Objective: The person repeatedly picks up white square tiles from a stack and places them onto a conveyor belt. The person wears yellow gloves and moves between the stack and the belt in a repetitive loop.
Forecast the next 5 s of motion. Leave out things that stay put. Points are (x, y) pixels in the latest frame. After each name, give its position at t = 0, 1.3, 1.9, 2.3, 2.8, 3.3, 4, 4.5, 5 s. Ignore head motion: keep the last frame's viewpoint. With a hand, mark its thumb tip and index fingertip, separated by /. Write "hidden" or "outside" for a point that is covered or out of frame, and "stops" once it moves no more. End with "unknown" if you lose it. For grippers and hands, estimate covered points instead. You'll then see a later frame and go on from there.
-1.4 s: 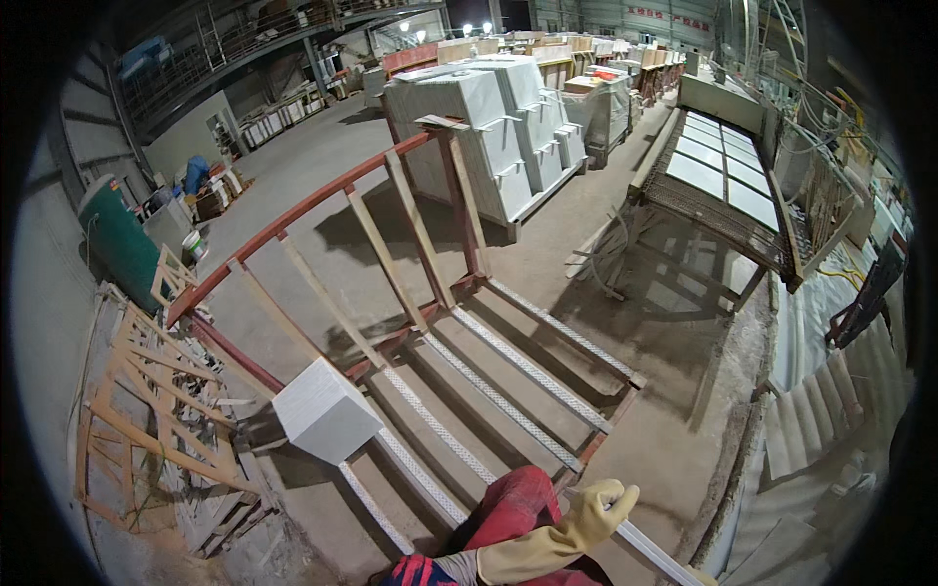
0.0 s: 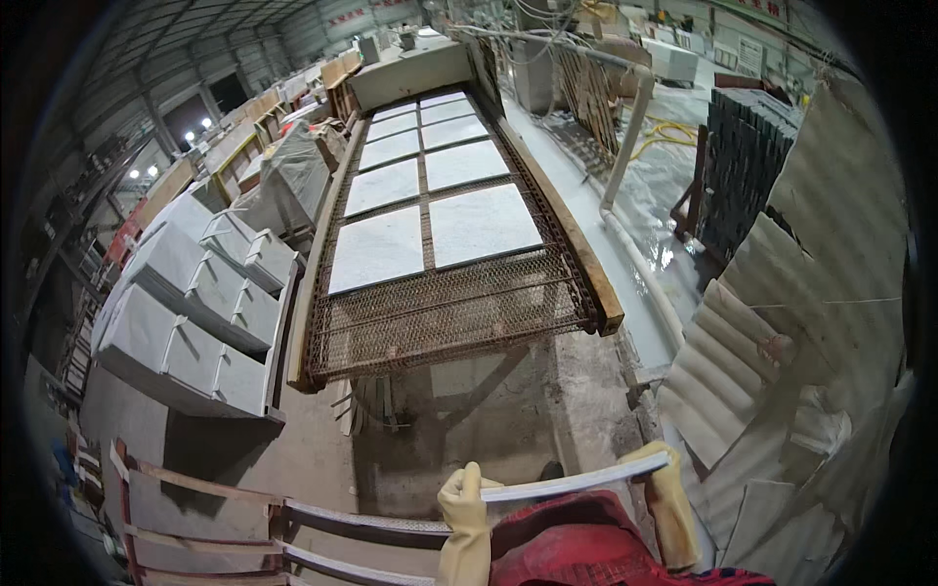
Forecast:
white square marble tile: (569, 483) (511, 339) (506, 328) (509, 331) (516, 322) (515, 322) (514, 316) (511, 305) (487, 284)
white square marble tile: (569, 478) (515, 349) (509, 340) (508, 342) (513, 332) (515, 334) (515, 329) (515, 320) (510, 312)
left hand: (469, 466)/(486, 484) (416, 293)/(432, 301) (471, 386)/(470, 398) (459, 386)/(466, 398) (464, 379)/(472, 390) (468, 378)/(476, 392) (468, 382)/(507, 404) (478, 376)/(503, 396) (451, 351)/(446, 350)
right hand: (639, 457)/(637, 458) (568, 289)/(563, 283) (565, 284)/(568, 269) (585, 364)/(584, 374) (583, 346)/(579, 355) (584, 345)/(580, 352) (582, 341)/(593, 364) (584, 330)/(593, 352) (559, 311)/(549, 314)

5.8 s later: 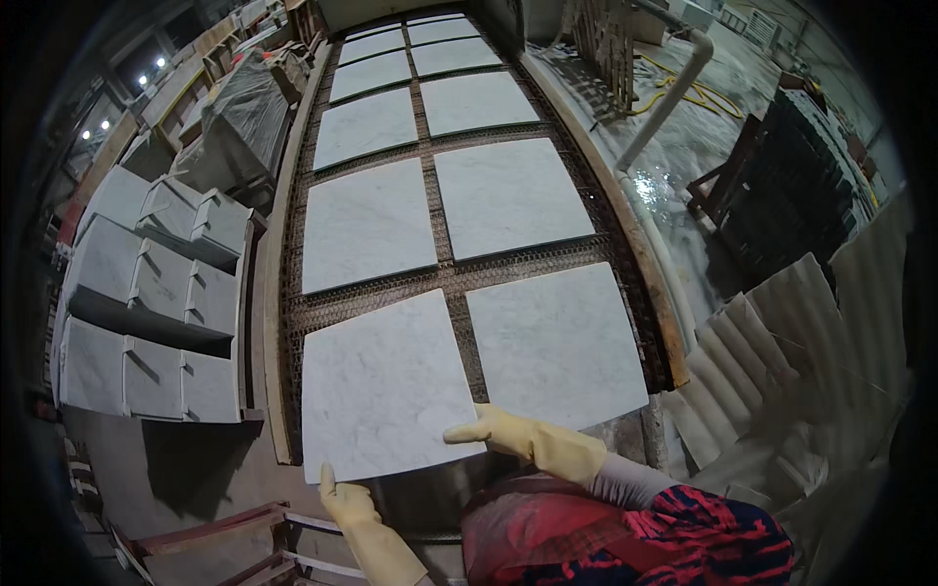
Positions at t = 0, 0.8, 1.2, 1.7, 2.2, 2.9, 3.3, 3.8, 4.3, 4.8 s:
white square marble tile: (554, 346) (554, 346) (554, 346) (542, 346) (536, 344) (541, 307) stops
left hand: (343, 473)/(332, 460) (346, 449)/(366, 465) (449, 443)/(455, 465) (505, 430)/(510, 449) (507, 425)/(513, 439) outside outside outside outside outside
right hand: (452, 435)/(437, 421) (486, 448)/(477, 439) (564, 404)/(552, 393) (555, 277)/(556, 248) (558, 273)/(557, 248) (518, 475)/(502, 468) outside outside outside outside

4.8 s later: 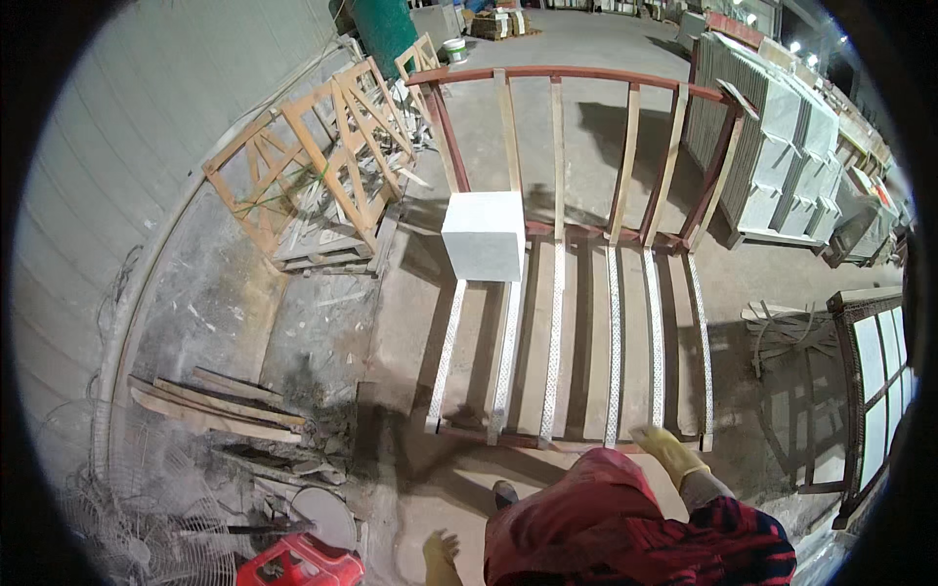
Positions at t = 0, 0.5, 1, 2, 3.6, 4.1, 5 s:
white square marble tile: (482, 256) (482, 256) (482, 256) (485, 261) (515, 393) (575, 535) (765, 534)
white square marble tile: hidden hidden hidden (486, 259) (522, 387) (584, 537) (776, 532)
left hand: (436, 528)/(443, 528) (421, 478)/(427, 486) (411, 414)/(416, 421) (452, 246)/(445, 257) (510, 341)/(508, 349) (638, 468)/(621, 472) (805, 462)/(793, 471)
right hand: (631, 439)/(631, 437) (614, 466)/(612, 466) (607, 446)/(605, 448) (517, 321)/(520, 329) (547, 424)/(541, 431) (560, 584)/(550, 581) (756, 578)/(759, 577)

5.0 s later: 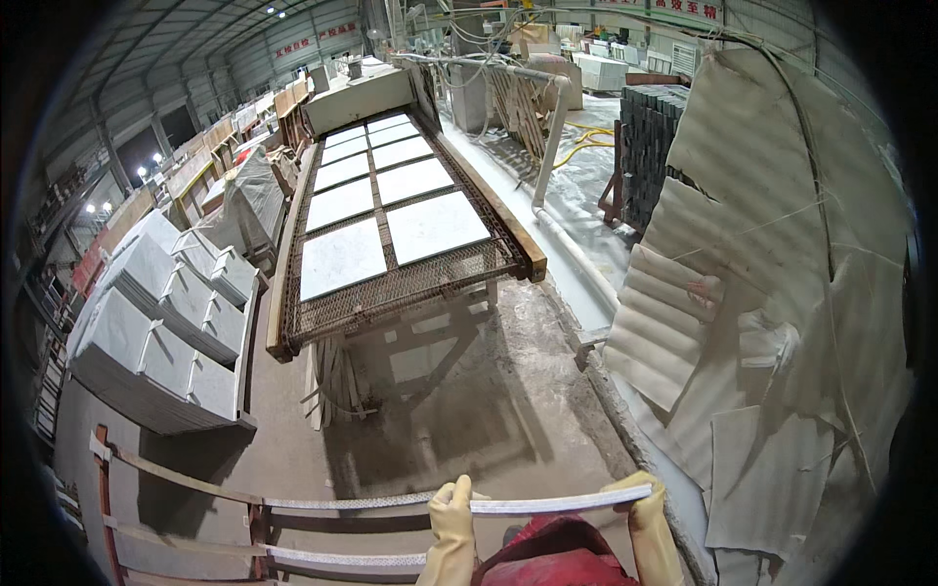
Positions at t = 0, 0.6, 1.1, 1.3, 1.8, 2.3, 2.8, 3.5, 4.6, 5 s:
white square marble tile: (557, 505) (498, 321) (466, 286) (457, 282) (455, 294) (445, 284) (455, 308) (450, 298) (455, 286) (453, 283)
white square marble tile: (557, 501) (497, 338) (464, 300) (457, 295) (457, 305) (444, 294) (455, 316) (450, 310) (455, 300) (453, 298)
left hand: (460, 479)/(472, 496) (415, 353)/(425, 365) (396, 296)/(403, 304) (392, 293)/(395, 301) (397, 302)/(399, 307) (381, 299)/(384, 303) (421, 358)/(422, 372) (413, 360)/(431, 379) (412, 345)/(424, 366) (413, 340)/(427, 360)
right hand: (619, 494)/(618, 489) (546, 327)/(541, 320) (512, 291)/(503, 281) (502, 286)/(493, 277) (497, 289)/(492, 283) (488, 265)/(485, 264) (491, 269)/(487, 264) (515, 309)/(517, 327) stops

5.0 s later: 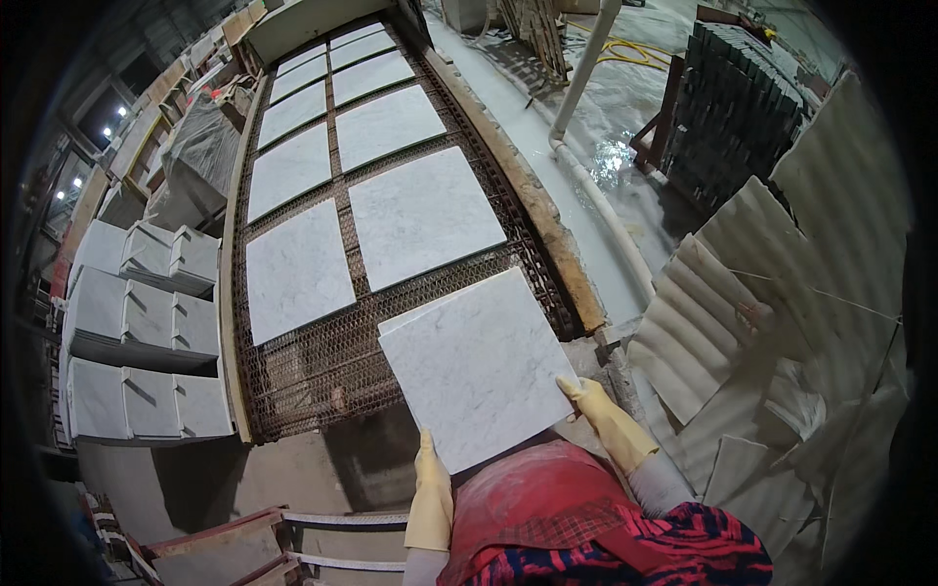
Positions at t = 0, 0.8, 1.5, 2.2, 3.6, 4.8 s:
white square marble tile: (475, 371) (478, 366) (473, 364) (456, 367) (296, 396) (323, 383)
white square marble tile: (472, 366) (472, 360) (475, 357) (468, 359) (455, 338) (455, 338)
left hand: (423, 428)/(440, 431) (418, 434)/(445, 437) (421, 429)/(449, 436) (402, 446)/(431, 442) (348, 455)/(337, 439) (338, 431)/(349, 426)
right hand: (560, 378)/(557, 391) (556, 369)/(556, 388) (559, 372)/(572, 390) (567, 380)/(566, 399) (376, 429)/(381, 437) (455, 392)/(448, 391)

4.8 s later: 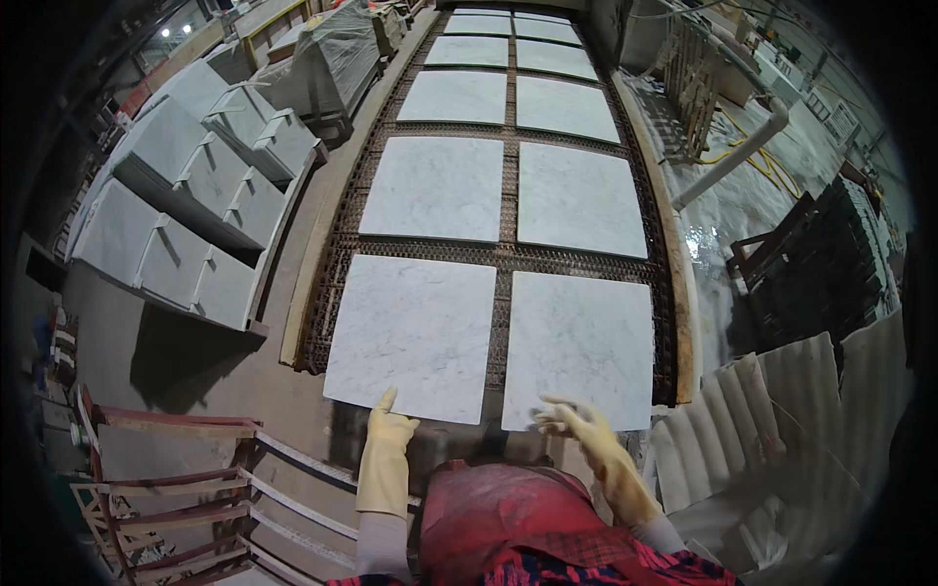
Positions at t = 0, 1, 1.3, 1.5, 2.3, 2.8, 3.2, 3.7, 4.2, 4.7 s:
left hand: (390, 389)/(400, 388) (483, 402)/(501, 404) (479, 398)/(493, 400) (477, 394)/(487, 393) (493, 552)/(504, 561) outside outside outside outside outside
right hand: (562, 407)/(547, 401) (635, 408)/(617, 417) (630, 400)/(616, 408) (633, 399)/(617, 405) (619, 487)/(625, 481) (470, 577)/(470, 571) outside/(445, 579) outside outside outside

